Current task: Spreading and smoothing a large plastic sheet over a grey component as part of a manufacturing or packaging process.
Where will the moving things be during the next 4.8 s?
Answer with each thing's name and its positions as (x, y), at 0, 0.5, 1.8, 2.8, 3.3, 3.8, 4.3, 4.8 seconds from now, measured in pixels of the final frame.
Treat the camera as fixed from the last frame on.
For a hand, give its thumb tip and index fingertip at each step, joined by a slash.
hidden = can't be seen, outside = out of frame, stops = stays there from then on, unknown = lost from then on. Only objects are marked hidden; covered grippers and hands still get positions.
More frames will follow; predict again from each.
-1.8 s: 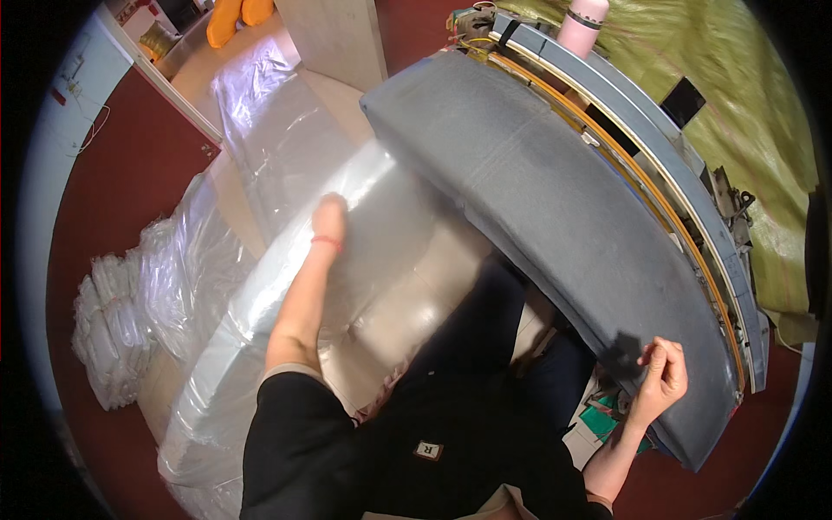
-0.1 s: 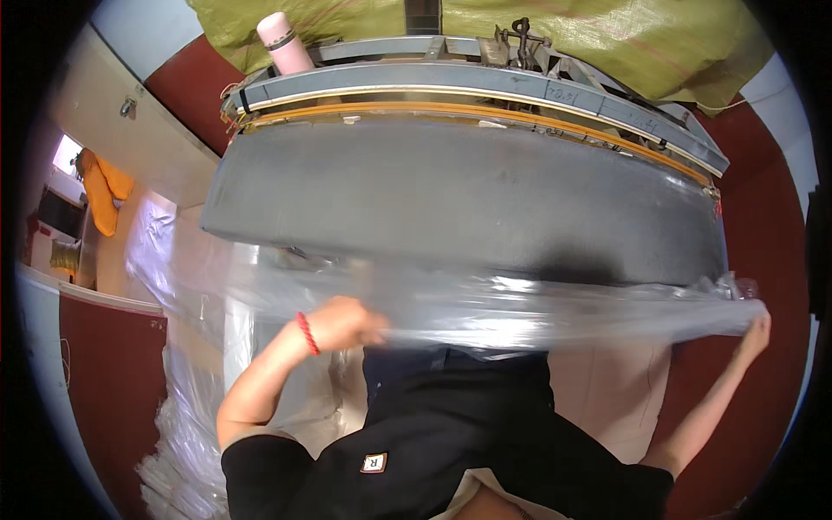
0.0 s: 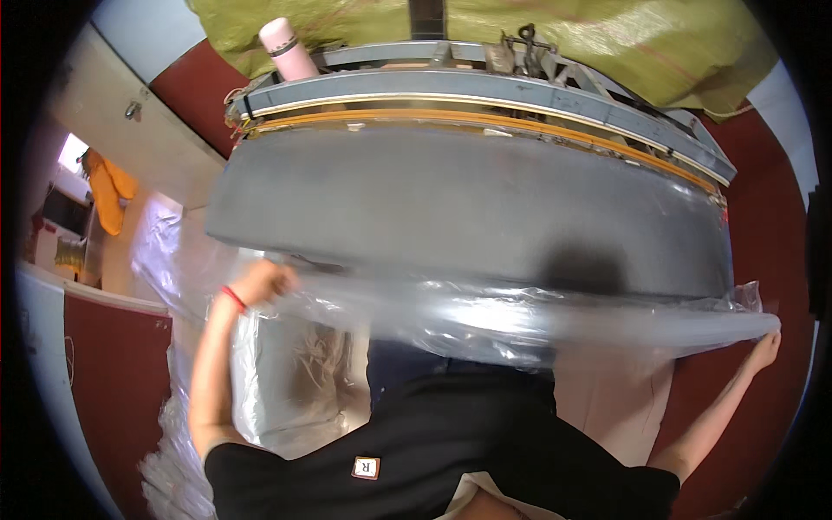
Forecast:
large clear plastic sheet: (501, 322) (417, 245) (497, 228) (588, 213) stops
large clear plastic sheet: hidden hidden hidden (276, 418) (227, 384) (312, 308) (364, 270) (349, 277)
left hand: (282, 286)/(292, 283) (258, 190)/(242, 175) (224, 183)/(217, 174) (249, 486)/(252, 483) (221, 294)/(224, 269) (222, 190)/(225, 183) (254, 123)/(259, 141) (269, 156)/(269, 167)
right hand: (772, 328)/(773, 322) (691, 269)/(697, 277) (674, 244)/(690, 229) (636, 145)/(635, 127) (373, 258)/(348, 215) (463, 280)/(463, 286) (535, 186)/(533, 187) (500, 288)/(497, 278)

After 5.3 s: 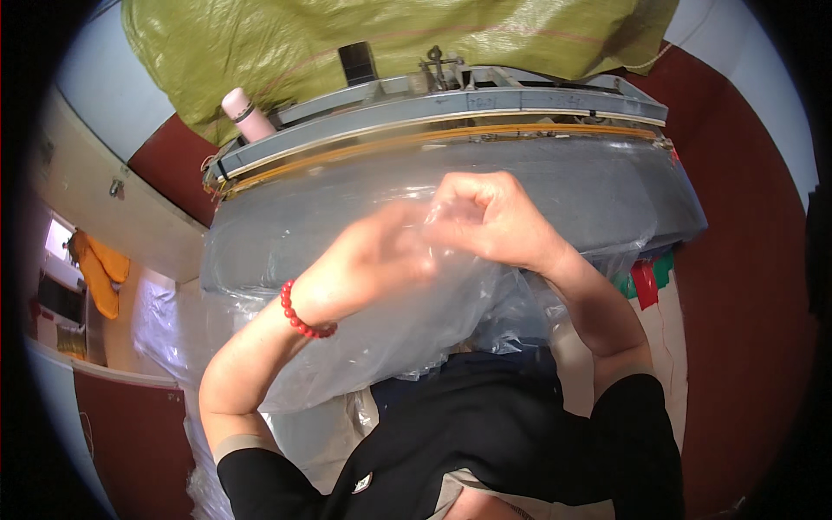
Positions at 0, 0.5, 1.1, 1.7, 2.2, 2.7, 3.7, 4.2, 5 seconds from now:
large clear plastic sheet: (390, 312) (544, 247) (538, 256) (539, 253) (519, 256) (394, 280) (411, 266) (463, 237) (484, 216)
left hand: (417, 247)/(429, 218) (357, 199)/(341, 208) (443, 186)/(441, 191) (446, 189)/(444, 195) (435, 214)/(445, 202) (184, 323)/(187, 315) (287, 207)/(281, 203) (255, 180)/(258, 183) (244, 188)/(247, 190)
right hand: (437, 230)/(446, 228) (709, 262)/(700, 251) (663, 246)/(661, 257) (640, 173)/(648, 180) (632, 171)/(637, 173) (675, 179)/(681, 184) (715, 208)/(713, 207) (708, 183)/(705, 183) (661, 140)/(659, 142)

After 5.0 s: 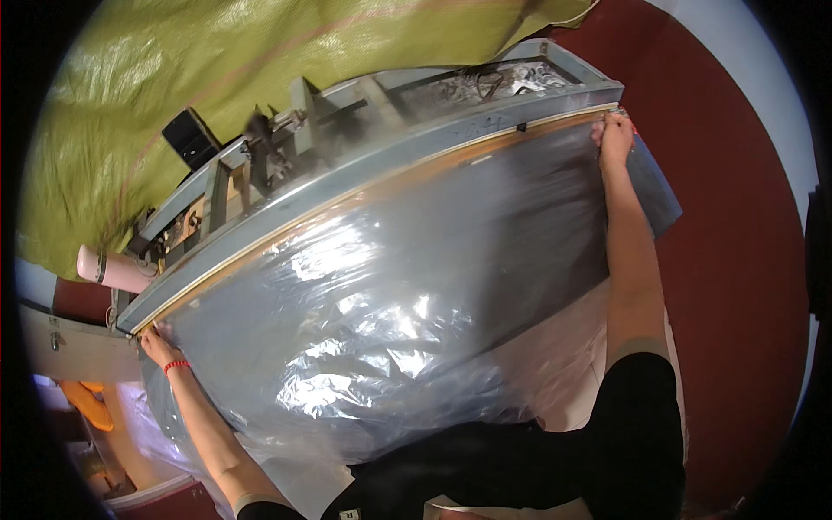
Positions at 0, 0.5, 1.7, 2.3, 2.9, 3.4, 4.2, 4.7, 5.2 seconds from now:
large clear plastic sheet: (397, 305) (370, 325) (309, 413) (343, 380) (333, 392) (351, 388) (360, 365) (396, 300) (388, 310)
left hand: (147, 323)/(151, 322) (148, 328)/(150, 325) (206, 384)/(196, 376) (298, 439)/(308, 435) (180, 422)/(165, 407) (202, 377)/(195, 370) (170, 352)/(172, 350) (144, 326)/(151, 329) (142, 327)/(147, 327)
right hand: (606, 113)/(604, 115) (604, 104)/(591, 115) (249, 335)/(254, 328) (556, 147)/(553, 143) (665, 174)/(667, 177) (688, 184)/(684, 181) (694, 180)/(686, 178) (597, 111)/(598, 117) (617, 113)/(614, 115)

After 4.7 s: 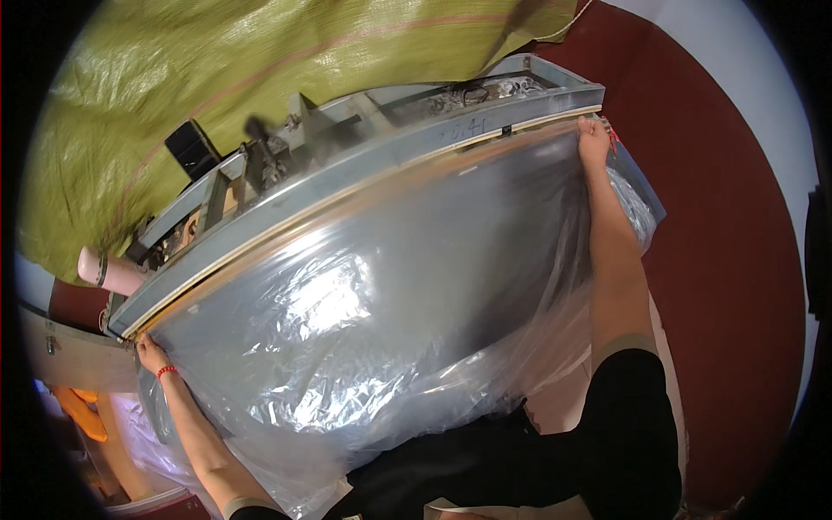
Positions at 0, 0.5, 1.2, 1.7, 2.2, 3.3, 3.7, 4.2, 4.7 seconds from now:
large clear plastic sheet: (390, 305) (382, 313) (307, 409) (300, 453) (400, 430) (460, 330) (455, 322) (394, 383) (367, 363)
left hand: (143, 332)/(150, 335) (141, 333)/(146, 333) (158, 399)/(156, 395) (189, 461)/(189, 457) (234, 465)/(234, 459) (266, 295)/(270, 291) (573, 266)/(565, 263) (186, 413)/(184, 398) (267, 405)/(243, 374)
right hand: (580, 120)/(582, 126) (600, 121)/(597, 123) (631, 139)/(637, 126) (244, 382)/(248, 375) (694, 176)/(690, 174) (632, 176)/(636, 178) (628, 174)/(630, 177) (627, 170)/(632, 168) (635, 172)/(639, 174)

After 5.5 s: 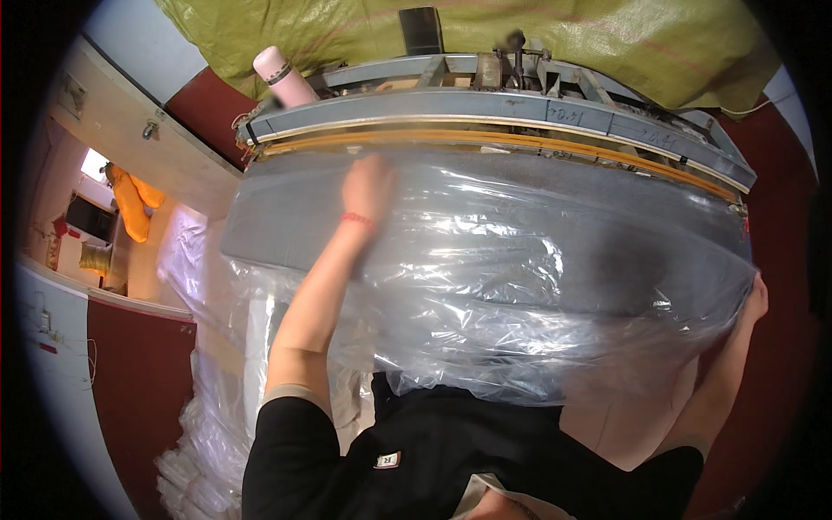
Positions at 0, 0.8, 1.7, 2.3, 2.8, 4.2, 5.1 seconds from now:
large clear plastic sheet: (494, 286) (513, 251) (511, 258) (459, 303) (415, 328) (440, 271) (576, 278)
left hand: (393, 172)/(385, 167) (297, 150)/(301, 155) (287, 158)/(288, 172) (393, 208)/(390, 215) (395, 231)/(378, 235) (249, 203)/(238, 190) (712, 305)/(707, 305)
right hand: (758, 274)/(756, 274) (722, 203)/(719, 207) (721, 197)/(722, 198) (579, 203)/(582, 157) (420, 245)/(416, 243) (745, 258)/(745, 263) (741, 252)/(735, 256)

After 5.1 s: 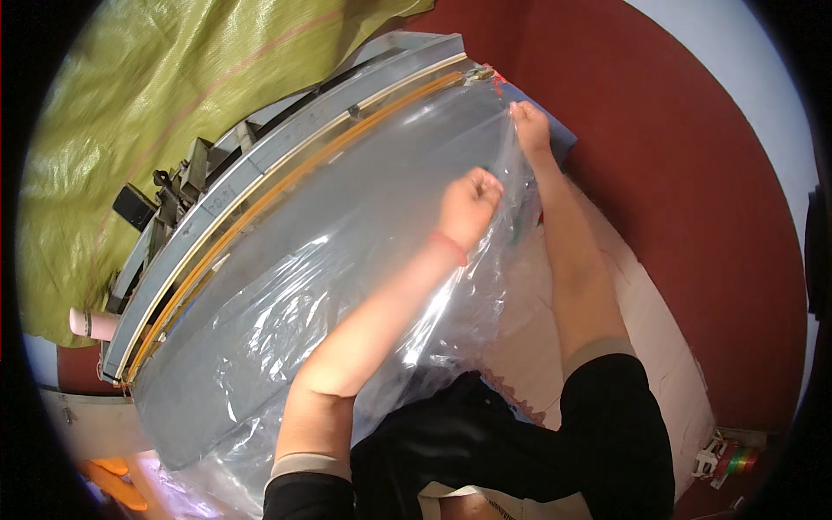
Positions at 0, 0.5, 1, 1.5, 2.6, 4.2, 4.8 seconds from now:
large clear plastic sheet: (364, 286) (313, 362) (278, 360) (284, 355) (293, 316) (316, 326) (303, 339)
left hand: (498, 189)/(495, 193) (278, 491)/(269, 470) (159, 447)/(149, 431) (188, 379)/(169, 363) (144, 365)/(149, 364) (223, 454)/(207, 445) (234, 390)/(246, 365)
right hand: (513, 105)/(512, 114) (522, 102)/(520, 103) (531, 101)/(533, 105) (532, 99)/(534, 104) (486, 81)/(490, 86) (448, 142)/(456, 142) (478, 134)/(485, 134)

